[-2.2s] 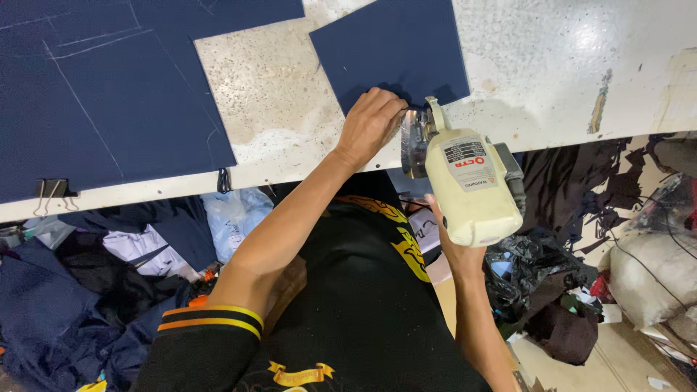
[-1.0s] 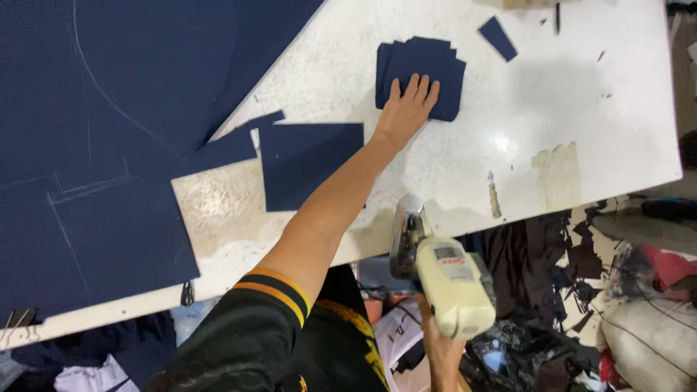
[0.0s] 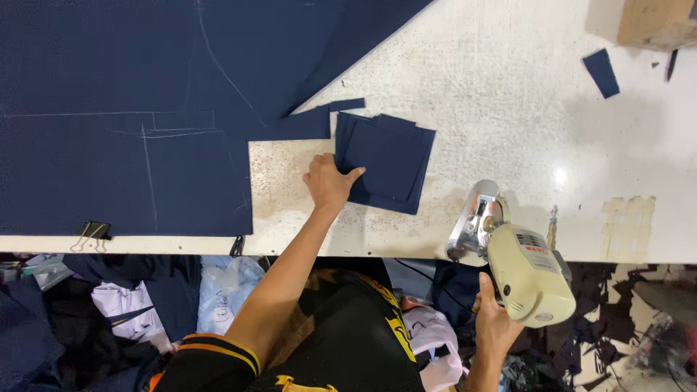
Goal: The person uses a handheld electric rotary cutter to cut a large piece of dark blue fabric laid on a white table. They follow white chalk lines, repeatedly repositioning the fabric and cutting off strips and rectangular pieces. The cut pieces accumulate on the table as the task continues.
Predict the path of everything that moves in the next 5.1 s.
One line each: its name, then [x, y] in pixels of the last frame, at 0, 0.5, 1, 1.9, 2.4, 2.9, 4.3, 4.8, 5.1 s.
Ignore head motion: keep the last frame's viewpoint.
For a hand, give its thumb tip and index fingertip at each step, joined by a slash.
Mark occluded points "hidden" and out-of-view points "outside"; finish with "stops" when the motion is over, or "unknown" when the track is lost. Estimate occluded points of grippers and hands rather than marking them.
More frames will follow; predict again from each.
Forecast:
cream electric rotary cutter: [519, 265] [511, 274] [527, 262] [518, 247] [527, 237] [410, 213] [584, 150] [583, 139] [569, 168]
square navy fabric piece: [381, 168] [452, 95] outside stops
stack of small navy fabric pieces: [383, 157] [455, 85] outside stops
large chalk-marked navy fabric: [153, 103] [153, 103] [170, 98] [201, 66] [205, 88] [223, 79] stops
left hand: [363, 173]/[335, 165] [443, 84]/[423, 67] [359, 149]/[349, 114] [398, 31]/[395, 11] [391, 129]/[380, 90] [279, 140]/[271, 122] [425, 115]/[438, 88] [431, 134]/[449, 112] [329, 149]/[323, 123]
right hand: [484, 275]/[505, 275] [469, 283]/[484, 282] [487, 277]/[519, 266] [475, 263]/[493, 262] [489, 255]/[513, 250] [411, 244]/[425, 232] [539, 200]/[554, 199] [539, 200]/[549, 199] [527, 212]/[539, 210]

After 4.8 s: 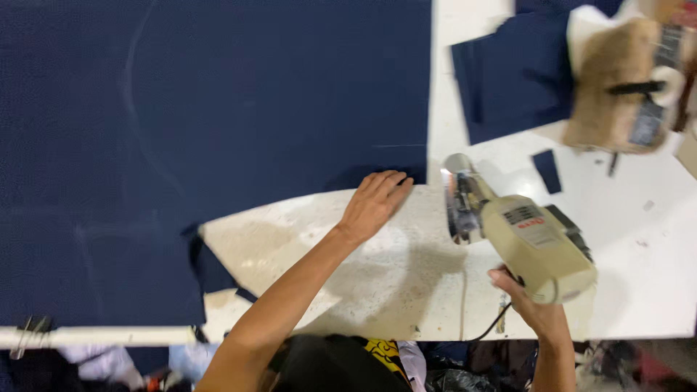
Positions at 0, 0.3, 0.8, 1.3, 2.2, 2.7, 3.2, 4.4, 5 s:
cream electric rotary cutter: [526, 240] [520, 257] [411, 262] [417, 208] hidden hidden [355, 296] stops
black binder clip: hidden hidden hidden hidden hidden outside outside [251, 253] [282, 196]
left hand: [391, 198]/[407, 179] [289, 211]/[281, 189] [242, 206]/[236, 186] [198, 241]/[181, 222] outside outside outside [272, 202]/[281, 178] [272, 198]/[284, 172]
right hand: [492, 272]/[503, 268] [482, 278]/[494, 274] [401, 283]/[418, 270] [382, 241]/[402, 229] unknown

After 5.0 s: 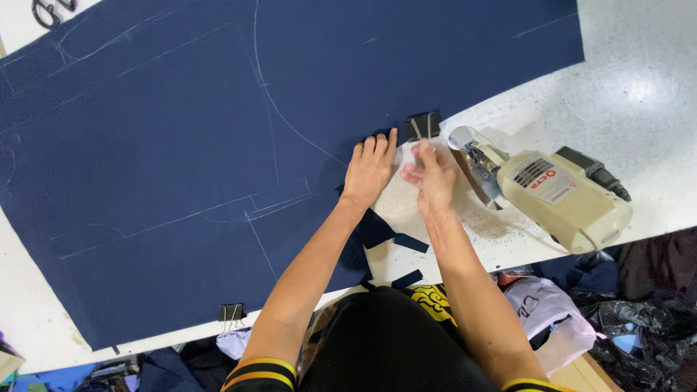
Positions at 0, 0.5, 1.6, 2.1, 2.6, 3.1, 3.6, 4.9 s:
cream electric rotary cutter: [552, 194] [552, 194] [456, 225] [423, 210] [436, 205] [413, 205] [411, 188] [357, 154]
left hand: [388, 152]/[395, 122] [367, 204]/[358, 179] [361, 175]/[360, 164] [371, 183]/[366, 170] [374, 191]/[369, 170] [375, 193]/[372, 172] [377, 195]/[376, 175] [313, 135]/[283, 107]
right hand: [424, 137]/[417, 141] [484, 251]/[498, 244] [478, 253]/[479, 236] [446, 235]/[441, 221] [457, 238]/[457, 225] [438, 230]/[438, 219] [435, 218]/[436, 206] [387, 197]/[395, 184]

